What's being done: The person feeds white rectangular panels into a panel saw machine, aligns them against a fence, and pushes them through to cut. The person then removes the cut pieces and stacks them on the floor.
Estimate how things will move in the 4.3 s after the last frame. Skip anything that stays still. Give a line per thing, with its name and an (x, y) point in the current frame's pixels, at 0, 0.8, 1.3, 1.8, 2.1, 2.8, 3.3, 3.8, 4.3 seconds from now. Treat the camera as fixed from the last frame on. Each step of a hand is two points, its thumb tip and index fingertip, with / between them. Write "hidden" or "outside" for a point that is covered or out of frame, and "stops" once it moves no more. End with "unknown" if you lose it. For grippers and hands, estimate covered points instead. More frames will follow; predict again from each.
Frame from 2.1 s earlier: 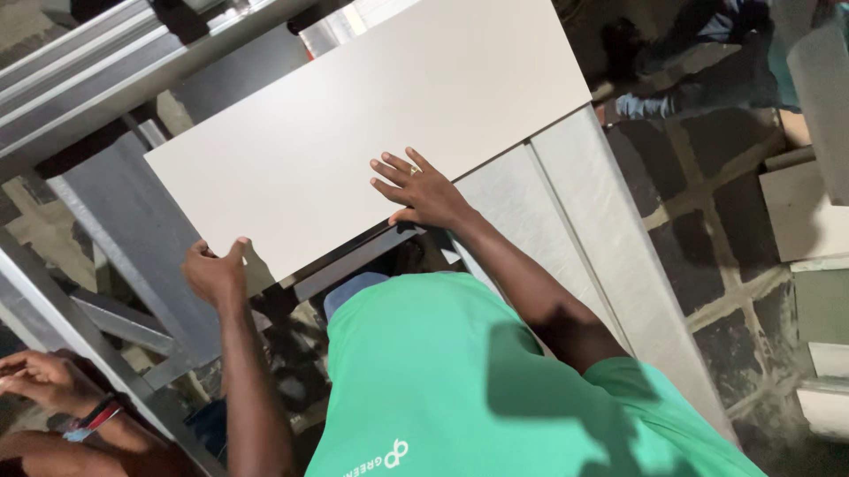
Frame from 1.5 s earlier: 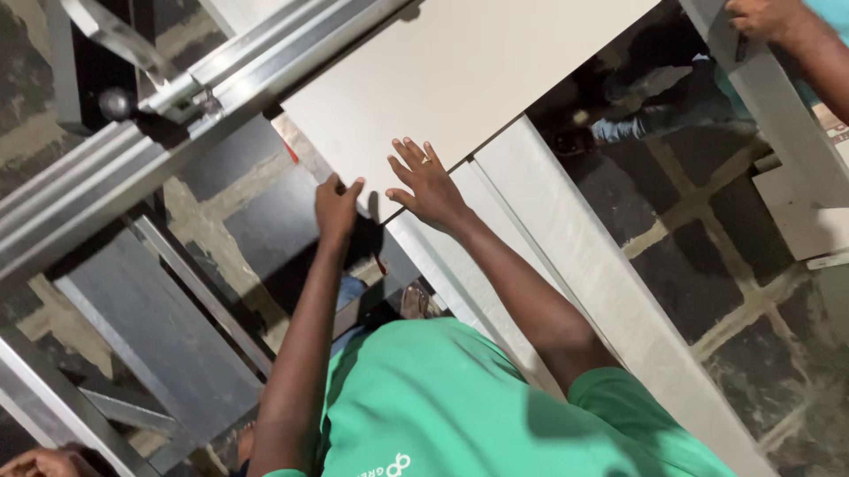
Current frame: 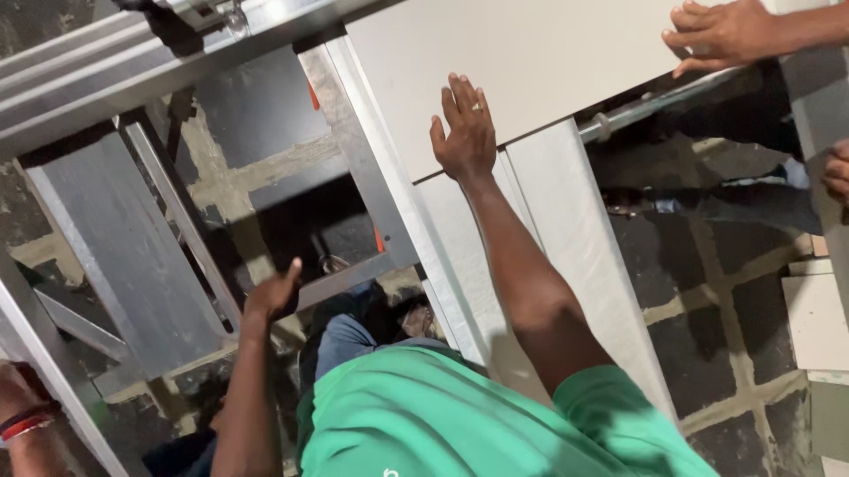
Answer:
white laminated panel: (531, 60) outside outside outside outside (445, 243) stops
metal sliding saw table with frame: (391, 262) (310, 60) (319, 49) (311, 18) (313, 23) (348, 93) (417, 286) (419, 313) (432, 303)
left hand: (301, 255)/(289, 279) (210, 52)/(206, 94) (222, 24)/(217, 66) (212, 4)/(205, 44) (215, 9)/(207, 49) (258, 96)/(254, 123) (332, 298)/(327, 300) outside outside

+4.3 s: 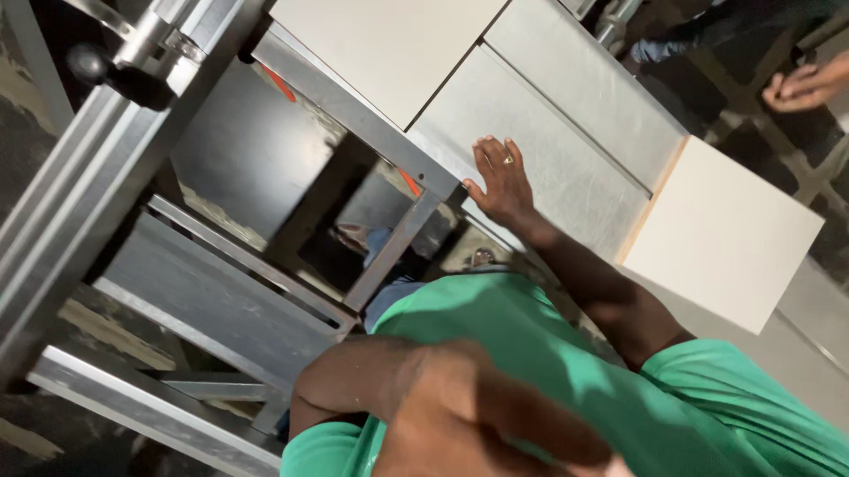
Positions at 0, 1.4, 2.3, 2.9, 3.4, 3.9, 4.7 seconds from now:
white laminated panel: (391, 33) (441, 88) (557, 254) (794, 418) outside outside outside
metal sliding saw table with frame: (432, 199) (481, 226) stops
left hand: (557, 445)/(551, 436) (367, 154)/(354, 154) (473, 314)/(468, 294) (672, 409)/(665, 372) outside/(820, 453) (621, 403)/(608, 381) (584, 386)/(576, 372)
right hand: (467, 185)/(476, 148) (515, 160)/(540, 127) (635, 298)/(629, 271) outside/(788, 473) outside outside (808, 328)/outside

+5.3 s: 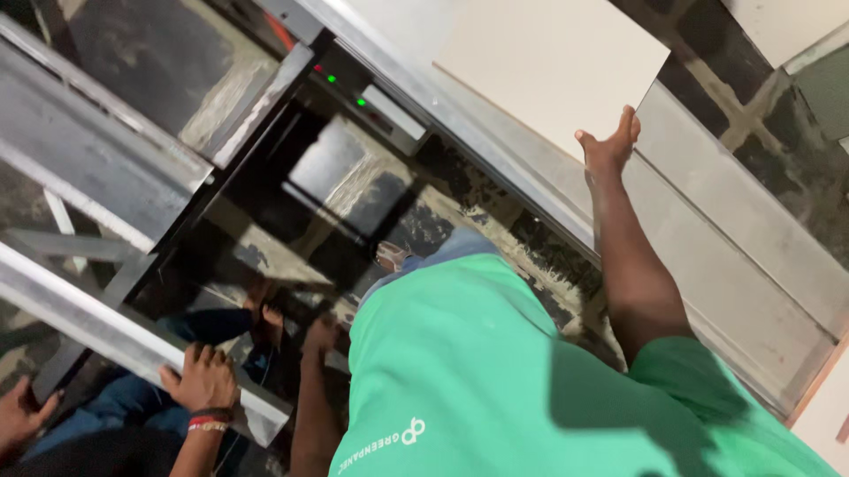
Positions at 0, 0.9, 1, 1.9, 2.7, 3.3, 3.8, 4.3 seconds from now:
white laminated panel: (550, 66) outside outside outside outside outside outside outside
left hand: (349, 311)/(342, 308) (263, 132)/(265, 125) (265, 109)/(268, 105) (288, 51)/(285, 69) (289, 49)/(285, 66) (286, 50)/(284, 67) (292, 53)/(287, 71) (312, 23)/(288, 0)
right hand: (577, 134)/(631, 106) (499, 25)/outside (492, 23)/outside (430, 51)/(438, 39) (438, 53)/(439, 44) (444, 51)/(443, 41) (440, 47)/(440, 40) (397, 40)/(397, 20)

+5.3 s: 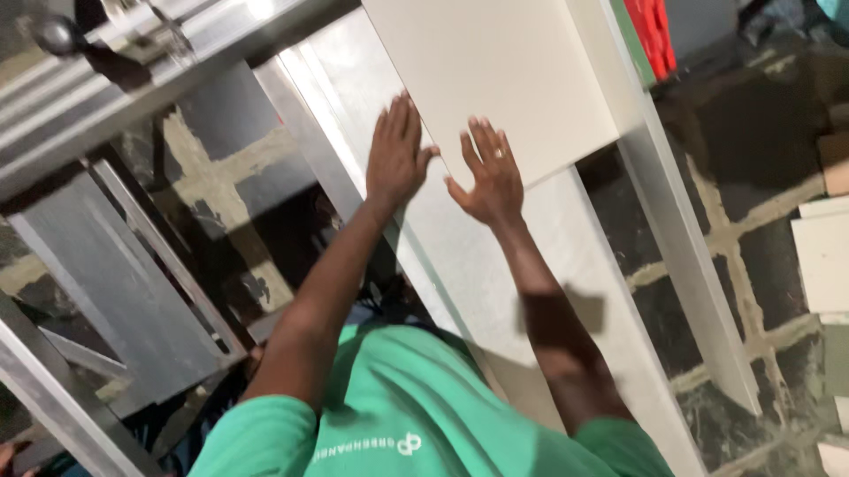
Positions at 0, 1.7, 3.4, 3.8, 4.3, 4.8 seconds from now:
white laminated panel: (491, 73) hidden hidden outside outside (458, 120)
metal sliding saw table with frame: (356, 262) (256, 21) hidden outside (329, 159) (381, 254)
left hand: (440, 144)/(407, 98) outside/(113, 17) unknown

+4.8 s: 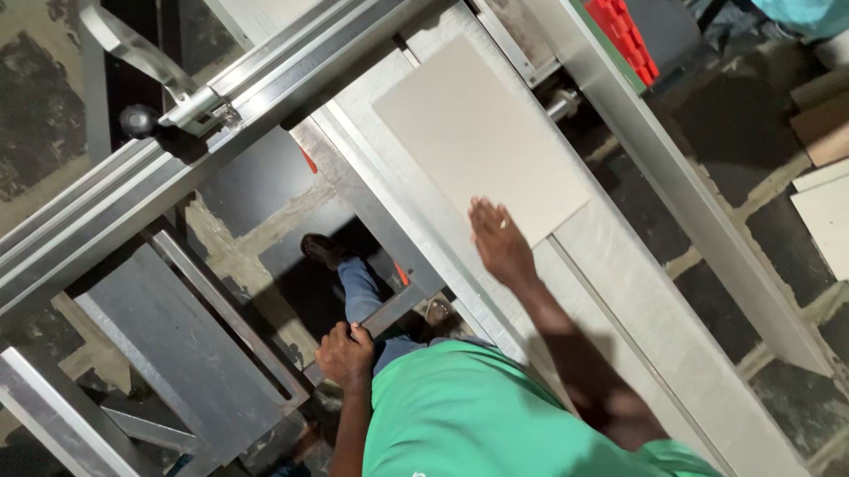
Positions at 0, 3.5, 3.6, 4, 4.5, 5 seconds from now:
white laminated panel: (480, 148) hidden outside outside outside (475, 128)
metal sliding saw table with frame: (418, 291) outside outside outside (276, 114) (382, 247)
left hand: (354, 323)/(347, 329) outside outside outside/(79, 15) (191, 142)/(194, 155) (296, 267)/(290, 272)

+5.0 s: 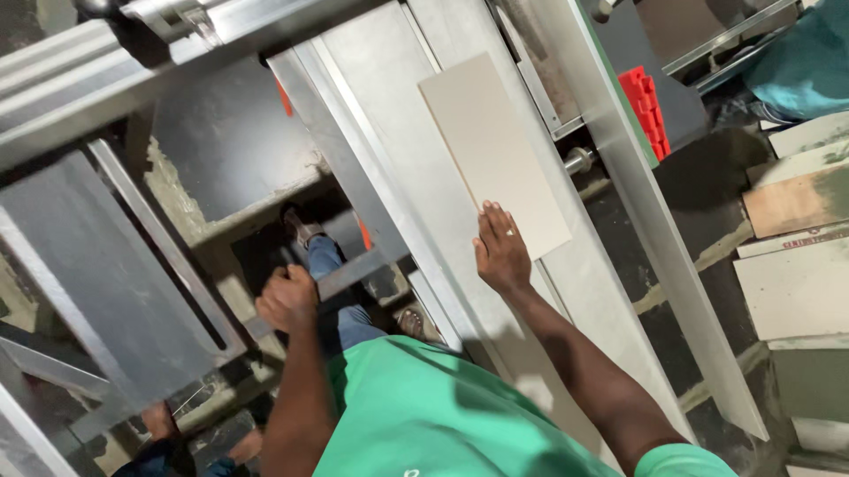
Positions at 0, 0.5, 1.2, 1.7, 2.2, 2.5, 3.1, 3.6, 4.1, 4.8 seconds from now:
white laminated panel: (495, 162) (543, 242) (554, 261) (562, 278) (562, 286) (562, 286) (562, 286) (562, 286) (561, 284) (462, 302)
metal sliding saw table with frame: (381, 258) (428, 333) (429, 336) (427, 335) (436, 339) (435, 337) (435, 342) (440, 349) (440, 351) (440, 361)
left hand: (292, 267)/(283, 271) (343, 349)/(339, 352) (355, 354)/(347, 358) (371, 390)/(343, 368) (381, 393)/(348, 369) (381, 388)/(345, 366) (376, 397)/(352, 375) (376, 412)/(362, 380) (374, 415)/(363, 388) (370, 415)/(364, 401)
right hand: (477, 240)/(482, 210) (524, 317)/(529, 291) (530, 336)/(538, 310) (533, 354)/(542, 325) (531, 413)/(538, 386) (530, 414)/(535, 387) (533, 399)/(536, 375) (534, 393)/(536, 373) (577, 300)/(609, 285) (475, 332)/(475, 296)

